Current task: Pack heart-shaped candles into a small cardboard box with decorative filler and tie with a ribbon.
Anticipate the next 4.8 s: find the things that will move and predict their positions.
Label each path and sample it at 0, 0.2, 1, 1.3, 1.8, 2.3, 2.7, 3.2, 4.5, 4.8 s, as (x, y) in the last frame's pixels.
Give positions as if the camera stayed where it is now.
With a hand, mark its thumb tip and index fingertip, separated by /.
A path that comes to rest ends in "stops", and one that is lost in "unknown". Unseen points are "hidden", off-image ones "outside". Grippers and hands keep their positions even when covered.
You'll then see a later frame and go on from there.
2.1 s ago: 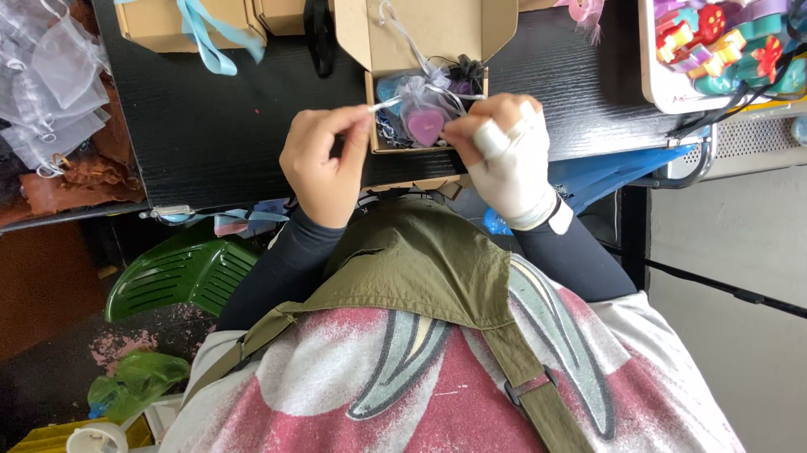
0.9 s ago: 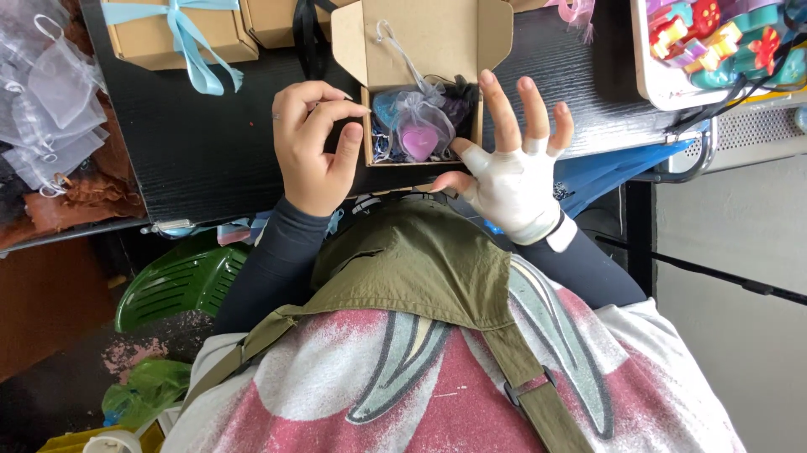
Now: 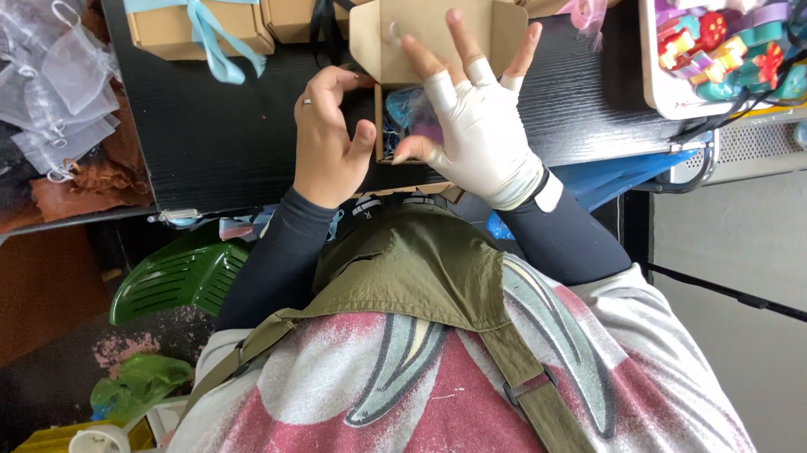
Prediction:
small cardboard box: (431, 98) (435, 92) (436, 91) (437, 91) (434, 99) (437, 124) (443, 130) (434, 145) (435, 160) (427, 171)
organza pouch with pink heart candle: (424, 121) (417, 103) (420, 99) (434, 101) (432, 129) (429, 140) (434, 155) (428, 151) hidden hidden
left hand: (373, 125)/(348, 75) (366, 121)/(341, 65) (406, 200)/(347, 54) (418, 197)/(344, 51) (420, 166)/(347, 46) (407, 183)/(374, 89) (408, 199)/(373, 92) (399, 190)/(370, 98) (412, 195)/(354, 102) (398, 195)/(382, 162)
right hand: (397, 159)/(420, 45) (393, 197)/(390, 107) (383, 197)/(375, 95) (396, 198)/(368, 128) (481, 160)/(484, 119) (515, 173)/(503, 69) (518, 140)/(508, 87) (515, 230)/(499, 105) (472, 184)/(525, 90) (476, 193)/(480, 154)

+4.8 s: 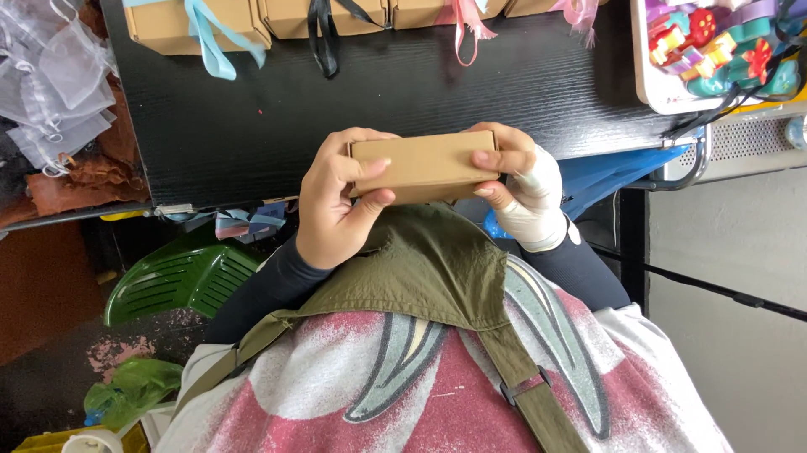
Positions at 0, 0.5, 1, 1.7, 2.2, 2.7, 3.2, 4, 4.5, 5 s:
small cardboard box: (424, 166) (404, 126) (422, 70) (418, 68) (417, 65) (417, 65) (415, 64) (414, 63) (412, 72) (412, 72)
black ribbon: hidden hidden hidden hidden hidden hidden hidden hidden (373, 207) (463, 174)
light blue ribbon: hidden hidden (200, 227) (200, 227) (191, 215) (181, 215) (171, 215) stops
left hand: (396, 189)/(380, 156) (385, 186)/(394, 154) (197, 206)/(177, 218) (151, 208)/(149, 216) (178, 207)/(164, 213) (162, 210)/(160, 218) (133, 204)/(130, 213) (199, 268)/(195, 265) (368, 215)/(358, 207) (347, 191)/(349, 171)
right hand: (473, 189)/(476, 150) (427, 185)/(419, 163) (434, 132)/(441, 101) (433, 133)/(439, 95) (432, 134)/(436, 93) (432, 133)/(435, 94) (429, 132)/(434, 93) (429, 133)/(434, 93) (395, 229)/(364, 198) (612, 156)/(600, 169)

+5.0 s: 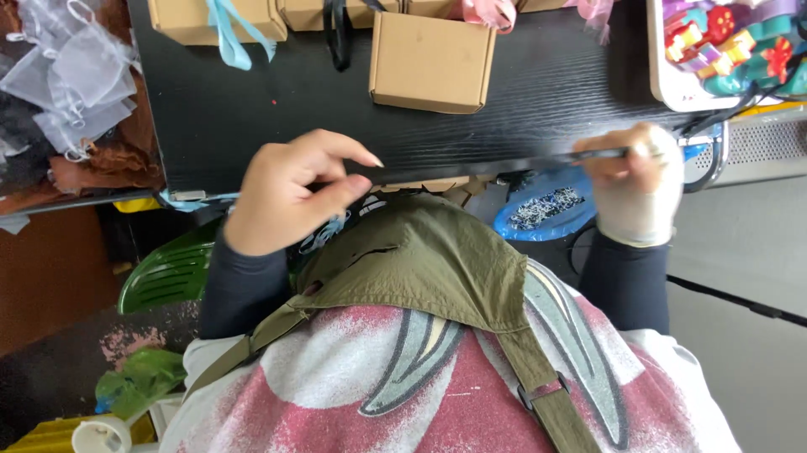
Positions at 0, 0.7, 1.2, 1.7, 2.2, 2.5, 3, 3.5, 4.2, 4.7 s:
small cardboard box: (431, 63) (431, 63) (431, 63) (431, 63) (422, 68) (432, 75) (413, 101) (411, 149) (395, 135) (419, 125)
black ribbon: (479, 167) (452, 146) (445, 156) (308, 212) (317, 158) (383, 177) hidden hidden (510, 136) (491, 135)
left hand: (362, 181)/(365, 161) (278, 145)/(285, 111) (228, 151)/(241, 97) (308, 215)/(321, 128) (308, 185)/(319, 112) (363, 166)/(379, 160) (401, 124)/(405, 111) (367, 141)/(404, 106) (380, 120)/(334, 58) (395, 140)/(328, 10)
right hand: (631, 153)/(618, 166) (605, 124)/(625, 116) (636, 124)/(652, 128) (504, 142)/(529, 90) (450, 129)/(464, 47) (441, 136)/(492, 39) (414, 192)/(487, 100) (478, 167)/(441, 163) (570, 130)/(558, 137) (544, 130)/(562, 94)

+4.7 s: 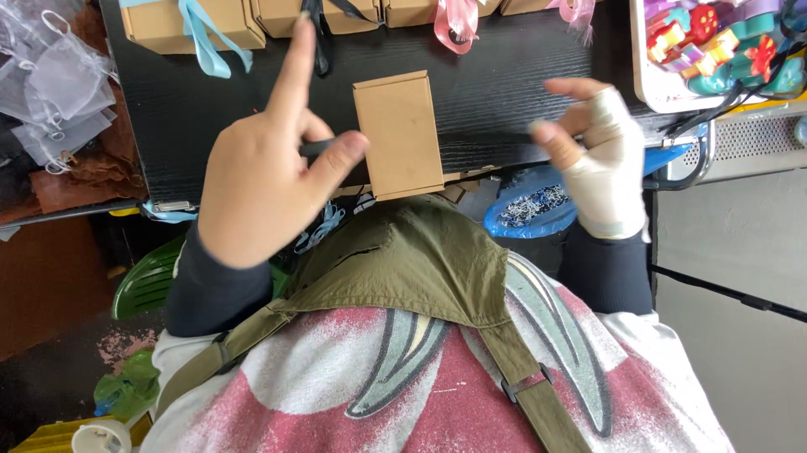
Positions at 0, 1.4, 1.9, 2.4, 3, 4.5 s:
small cardboard box: (398, 135) (400, 133) (408, 130) (416, 110) (411, 116) (450, 140)
black ribbon: (473, 141) (542, 128) (546, 135) (451, 135) (411, 157) (442, 157)
left hand: (375, 150)/(301, 25) (453, 202)/(483, 132) (475, 176)/(469, 77) (474, 127)/(471, 84) (463, 117)/(441, 42) (399, 124)/(389, 64)
right hand: (527, 133)/(544, 96) (680, 82)/(687, 72) (719, 153)/(748, 93) (386, 238)/(365, 228) (437, 99)/(456, 58) (477, 167)/(485, 181)

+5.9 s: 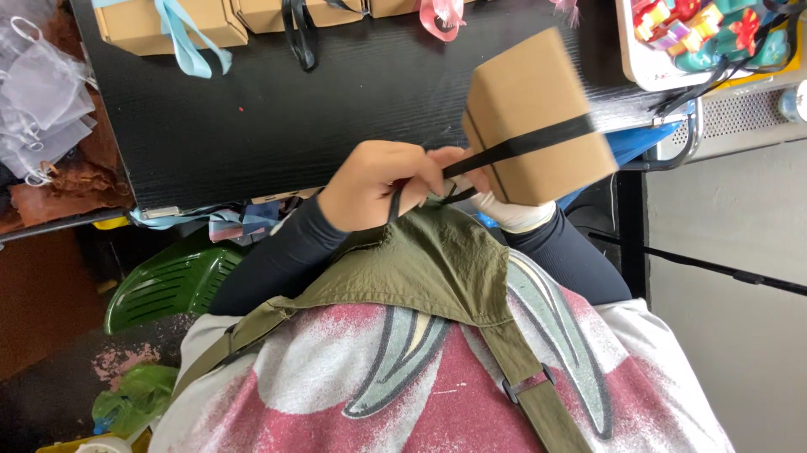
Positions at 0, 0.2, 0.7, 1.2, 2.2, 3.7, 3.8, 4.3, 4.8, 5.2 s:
small cardboard box: (536, 120) (560, 96) (441, 132) (422, 128) (411, 117) (403, 122) (403, 122) (409, 122) stops
black ribbon: (517, 146) (519, 134) (456, 159) (429, 155) (424, 127) (412, 130) (415, 131) (420, 131) (431, 129) (423, 128)
left hand: (427, 188)/(434, 188) (438, 179)/(444, 181) (358, 132)/(375, 97) (403, 149)/(367, 87) (393, 122)/(352, 74) (217, 68)/(195, 69) (320, 110)/(311, 114) (413, 136)/(404, 129) (423, 135)/(409, 136) (419, 124)/(406, 133)
right hand: (470, 170)/(460, 164) (508, 128)/(498, 150) (501, 151)/(482, 144) (470, 151)/(480, 153) (450, 93)/(437, 105) (446, 99)/(429, 110) (446, 100)/(427, 110) (449, 113)/(431, 121) (502, 59)/(509, 75) (462, 133)/(479, 126)

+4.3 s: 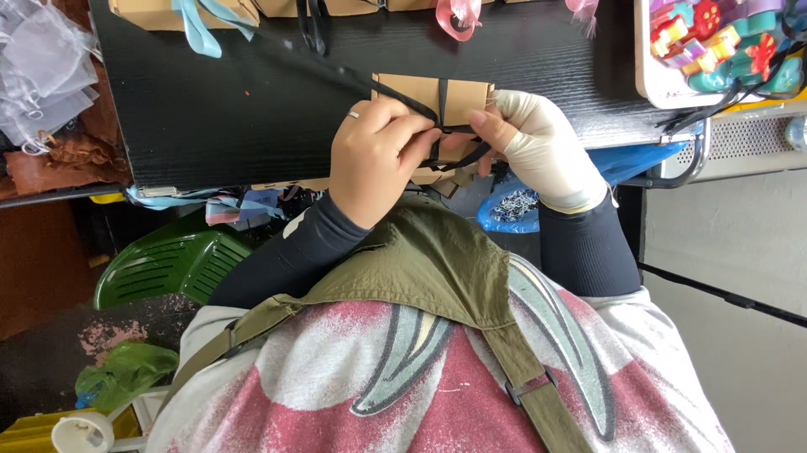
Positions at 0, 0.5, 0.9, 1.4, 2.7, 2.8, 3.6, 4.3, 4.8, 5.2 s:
small cardboard box: (431, 118) (434, 123) (433, 121) (430, 113) (450, 122) (451, 120) (432, 115) (446, 117) stops
black ribbon: (441, 128) (453, 127) (443, 126) (441, 116) (457, 131) (458, 130) (420, 118) (433, 123) (429, 125) (426, 128)
left hand: (433, 133)/(425, 125) (444, 133)/(430, 133) (441, 121)/(426, 129) (445, 116)/(430, 122) (477, 145)/(442, 130) (482, 155)/(442, 126) (411, 156)/(372, 146) (378, 153)/(362, 161) (363, 203)/(362, 207) (395, 183)/(410, 149)
right hand: (474, 112)/(453, 119) (532, 61)/(537, 78) (482, 133)/(500, 127) (444, 136)/(450, 124) (655, 207)/(605, 190) (585, 161)/(563, 151) (446, 123)/(455, 91) (456, 105)/(483, 106) (463, 110)/(443, 124) (459, 110)/(441, 123)

